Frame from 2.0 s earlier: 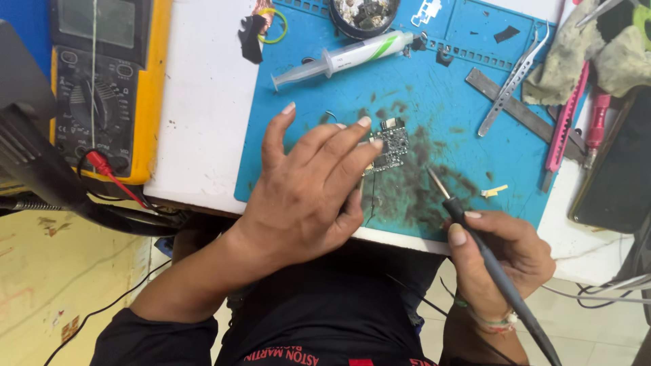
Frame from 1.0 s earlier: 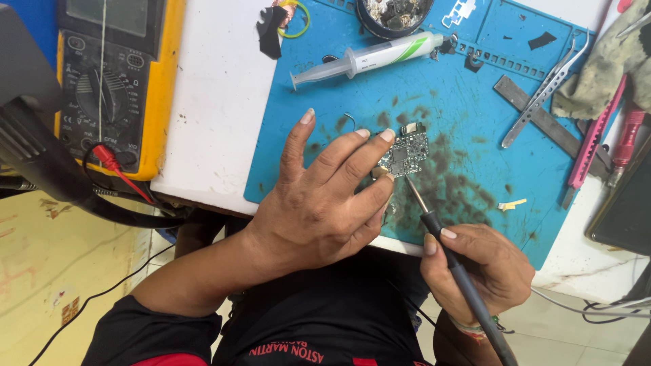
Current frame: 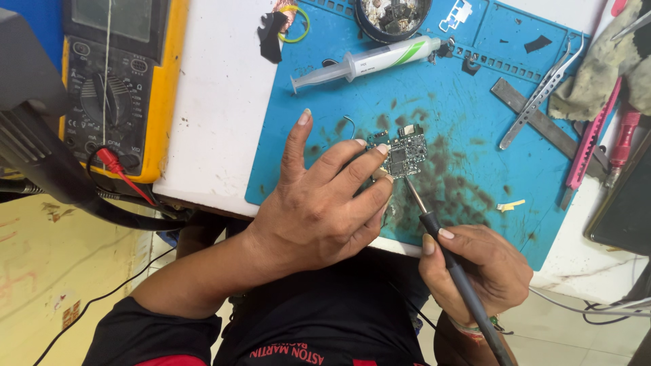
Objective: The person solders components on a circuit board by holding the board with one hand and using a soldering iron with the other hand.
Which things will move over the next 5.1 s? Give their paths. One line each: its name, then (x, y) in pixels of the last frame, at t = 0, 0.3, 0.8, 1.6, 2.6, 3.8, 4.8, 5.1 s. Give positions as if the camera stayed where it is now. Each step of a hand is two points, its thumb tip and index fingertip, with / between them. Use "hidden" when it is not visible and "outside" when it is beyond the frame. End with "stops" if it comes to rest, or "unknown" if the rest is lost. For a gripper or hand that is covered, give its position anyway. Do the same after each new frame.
small circuit board: (398, 154) (398, 154) (401, 154) (399, 185) stops
dark-handled soldering iron: (458, 276) (458, 275) (468, 279) (474, 284) (468, 288) (467, 289) outside outside
left hand: (383, 204)/(379, 182) (383, 205)/(380, 182) (383, 207)/(387, 173) (388, 220)/(381, 157) (386, 221)/(377, 160) stops
right hand: (429, 235)/(448, 232) (430, 234)/(449, 231) (443, 241)/(462, 235) (451, 246)/(467, 245) (446, 244)/(465, 251) (445, 244)/(462, 250) (608, 201)/outside (609, 187)/(637, 174)

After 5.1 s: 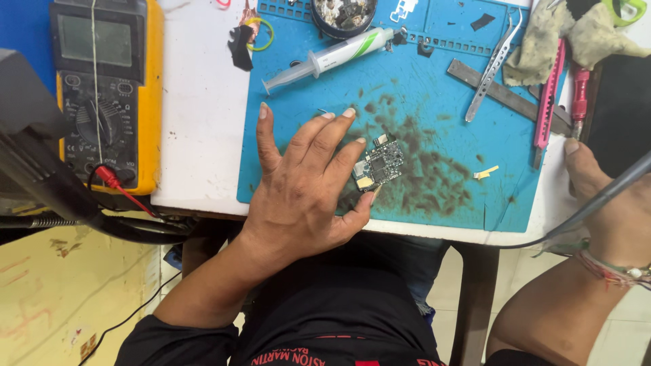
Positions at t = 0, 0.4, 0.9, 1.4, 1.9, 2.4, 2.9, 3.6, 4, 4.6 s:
dark-handled soldering iron: (626, 180) (623, 171) (516, 249) (477, 248) (482, 257) stops
right hand: (574, 145)/(597, 130) (575, 135)/(596, 114) (497, 213)/(511, 175) (437, 207)/(451, 197) (442, 212)/(456, 206) (439, 213)/(453, 209) (441, 214)/(453, 210) (440, 213)/(453, 209) (438, 213)/(450, 208) (445, 215)/(459, 211)

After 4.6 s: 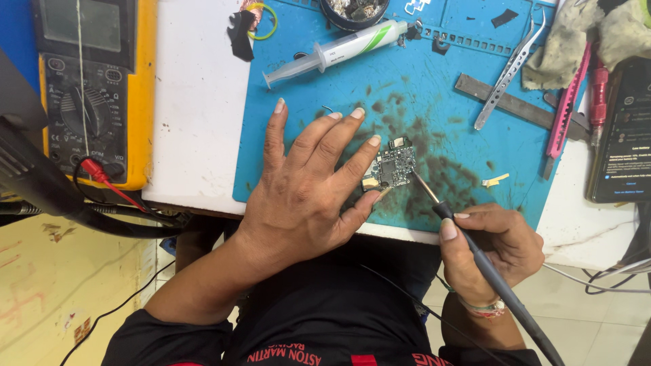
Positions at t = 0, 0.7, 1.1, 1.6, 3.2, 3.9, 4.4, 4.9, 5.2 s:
dark-handled soldering iron: (487, 266) (481, 268) (479, 269) (478, 269) (467, 263) stops
right hand: (452, 221)/(467, 217) (449, 221)/(462, 220) (448, 222)/(462, 220) (445, 222)/(459, 223) (431, 218)/(445, 213) (429, 218)/(444, 213) (429, 218)/(444, 211) stops

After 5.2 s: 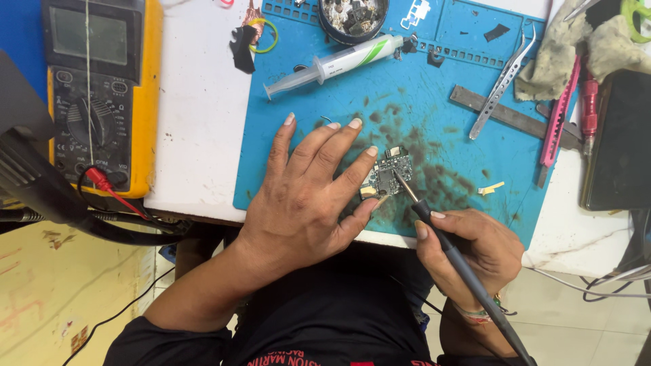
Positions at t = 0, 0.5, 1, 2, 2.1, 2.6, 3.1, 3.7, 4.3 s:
right hand: (424, 223)/(438, 213) (424, 223)/(438, 211) (422, 224)/(436, 212) (420, 224)/(435, 210) (420, 223)/(434, 210) (417, 223)/(436, 210) (415, 222)/(434, 208) (415, 222)/(433, 208) (436, 225)/(452, 212)

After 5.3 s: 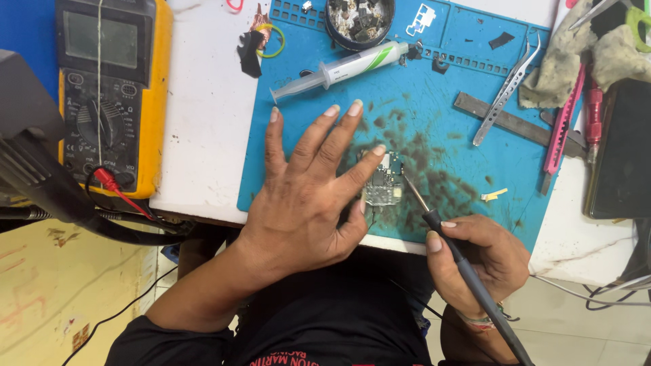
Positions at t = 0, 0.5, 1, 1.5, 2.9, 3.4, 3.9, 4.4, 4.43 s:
left hand: (363, 206)/(374, 153) (370, 216)/(365, 181) stops
right hand: (436, 234)/(451, 223) (429, 236)/(442, 233) stops

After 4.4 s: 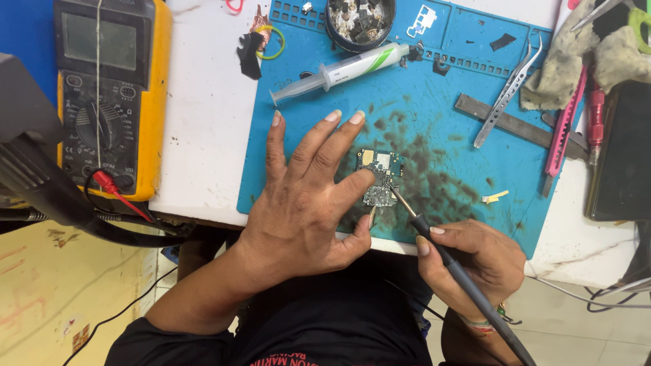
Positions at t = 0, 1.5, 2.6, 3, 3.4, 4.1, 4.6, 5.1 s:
left hand: (368, 218)/(366, 182) (377, 218)/(364, 165) (370, 218)/(375, 159) (370, 217)/(374, 159) (370, 217)/(373, 159) (370, 216)/(360, 164) stops
right hand: (425, 236)/(440, 230) (437, 237)/(453, 233) (421, 238)/(435, 229) stops

